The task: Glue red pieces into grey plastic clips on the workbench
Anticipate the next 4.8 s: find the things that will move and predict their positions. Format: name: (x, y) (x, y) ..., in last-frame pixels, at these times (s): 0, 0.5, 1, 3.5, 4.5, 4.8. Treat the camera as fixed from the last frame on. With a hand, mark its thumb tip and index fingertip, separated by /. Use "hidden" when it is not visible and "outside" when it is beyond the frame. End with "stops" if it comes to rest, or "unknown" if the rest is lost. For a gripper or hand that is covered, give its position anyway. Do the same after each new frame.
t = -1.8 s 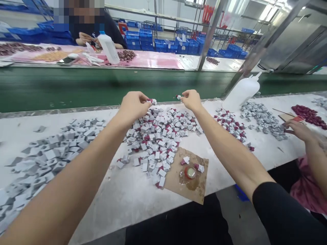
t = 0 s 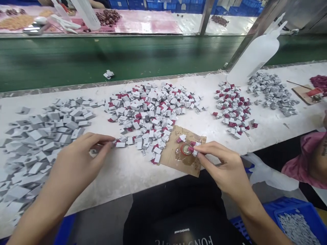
red and grey piece: (194, 148) (196, 148) (208, 147) (110, 79) stops
grey plastic clip: hidden (114, 142) (159, 140) (107, 79) stops
red and grey piece: hidden (226, 68) (226, 68) hidden (198, 151) (196, 152)
grey plastic clip: hidden hidden hidden hidden (128, 168) (141, 169)
left hand: (111, 142)/(114, 142) (114, 140)/(114, 142) (157, 148)/(155, 137) (88, 158)/(88, 158) (130, 171)/(129, 163) (143, 169)/(144, 163)
right hand: (198, 153)/(191, 151) (197, 152)/(188, 152) (208, 149)/(204, 141) unknown

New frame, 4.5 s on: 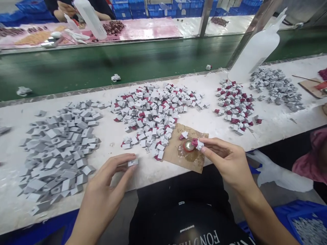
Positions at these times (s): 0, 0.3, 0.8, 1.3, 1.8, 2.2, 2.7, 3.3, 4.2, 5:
red and grey piece: (198, 144) (196, 145) (197, 144) (207, 141) (211, 137) (209, 145) (182, 113) (143, 66) (128, 74) (128, 74)
grey plastic clip: (133, 162) (146, 160) (172, 153) (188, 140) (202, 136) (203, 143) (175, 110) (141, 67) (125, 75) (125, 75)
red and grey piece: (208, 67) (208, 67) (208, 67) (208, 67) (208, 67) (208, 67) (208, 67) (163, 67) (217, 145) (196, 147)
left hand: (135, 166)/(134, 160) (147, 164)/(148, 159) (170, 159)/(171, 152) (191, 143)/(188, 137) (209, 139)/(208, 135) (206, 147)/(211, 144) (183, 119)/(182, 117) (150, 67)/(144, 72) (133, 127)/(123, 132) (173, 158)/(170, 157)
right hand: (200, 147)/(198, 141) (199, 147)/(196, 142) (200, 146)/(192, 145) (204, 143)/(202, 136) (211, 141)/(210, 133) (209, 149)/(210, 140) (189, 117)/(187, 105) (165, 72)/(162, 70) (219, 149)/(219, 146) (200, 149)/(191, 146)

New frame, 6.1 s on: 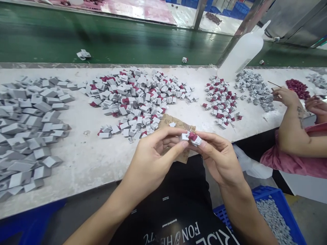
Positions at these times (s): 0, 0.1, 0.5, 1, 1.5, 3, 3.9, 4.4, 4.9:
red and grey piece: (195, 138) (194, 139) (191, 141) (198, 144) (200, 143) hidden hidden hidden hidden
grey plastic clip: (185, 137) (185, 137) (184, 139) (193, 144) (196, 147) hidden hidden hidden hidden
left hand: (194, 142)/(192, 134) (193, 142)/(192, 135) (193, 144)/(191, 139) (200, 148)/(200, 149) (202, 149)/(207, 146) unknown
right hand: (197, 141)/(196, 134) (197, 142)/(195, 135) (194, 145)/(194, 138) (200, 148)/(203, 142) (202, 148)/(203, 145) unknown

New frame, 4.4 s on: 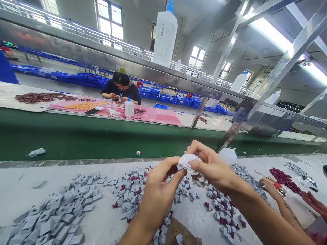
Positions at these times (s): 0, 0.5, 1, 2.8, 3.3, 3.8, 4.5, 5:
red and grey piece: (164, 135) (150, 121) (106, 152) (153, 157) (153, 157) (153, 157) (153, 157) hidden
grey plastic clip: (159, 138) (144, 124) (102, 153) (151, 157) (151, 157) (151, 157) (151, 157) hidden
red and grey piece: (139, 153) (139, 153) (139, 153) (214, 171) hidden hidden hidden hidden
crumpled white tissue: (188, 163) (234, 57) hidden hidden hidden hidden hidden hidden
large white glue bottle: (227, 157) (227, 157) (227, 157) (227, 157) (227, 157) (230, 157) outside outside
left hand: (185, 166)/(189, 162) (153, 126)/(150, 121) (105, 153)/(103, 155) outside/(133, 219) (132, 242)/(127, 221) unknown
right hand: (183, 165)/(190, 160) (222, 65)/(221, 63) (163, 118)/(152, 114) (211, 179)/(210, 180) (215, 187)/(211, 185) (221, 156)/(234, 152) outside/(222, 240) outside

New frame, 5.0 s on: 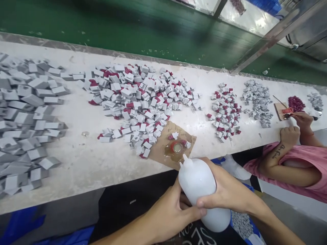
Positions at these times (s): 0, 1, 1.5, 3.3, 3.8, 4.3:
large white glue bottle: (203, 192) (199, 187) (199, 188) (259, 68) (259, 72) (259, 72)
red and grey piece: hidden (208, 74) (208, 74) (208, 74) (214, 92) (219, 109)
left hand: (209, 211)/(198, 183) (206, 200)/(199, 186) (205, 203)/(199, 188) unknown
right hand: (193, 206)/(189, 166) (187, 198)/(187, 165) (188, 198)/(187, 164) (255, 60)/(273, 63) (245, 81)/(258, 84) (219, 131)/(232, 116)

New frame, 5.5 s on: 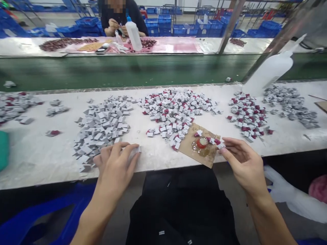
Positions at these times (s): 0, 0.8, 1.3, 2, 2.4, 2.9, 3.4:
red and grey piece: (219, 143) (207, 141) (204, 142) (210, 123) (214, 122) (212, 119) (193, 110)
grey plastic clip: (138, 148) (162, 148) (173, 146) (196, 130) (205, 127) (202, 126) (191, 121)
left hand: (135, 151)/(138, 147) (167, 151)/(161, 145) (177, 149)/(175, 144) (202, 130)/(201, 130) (211, 128)/(210, 128) (211, 128)/(208, 126) (198, 127)/(197, 120)
right hand: (219, 146)/(220, 140) (209, 144)/(211, 139) (207, 144)/(208, 139) (213, 131)/(212, 123) (215, 131)/(215, 123) (209, 130)/(206, 122) (195, 123)/(193, 118)

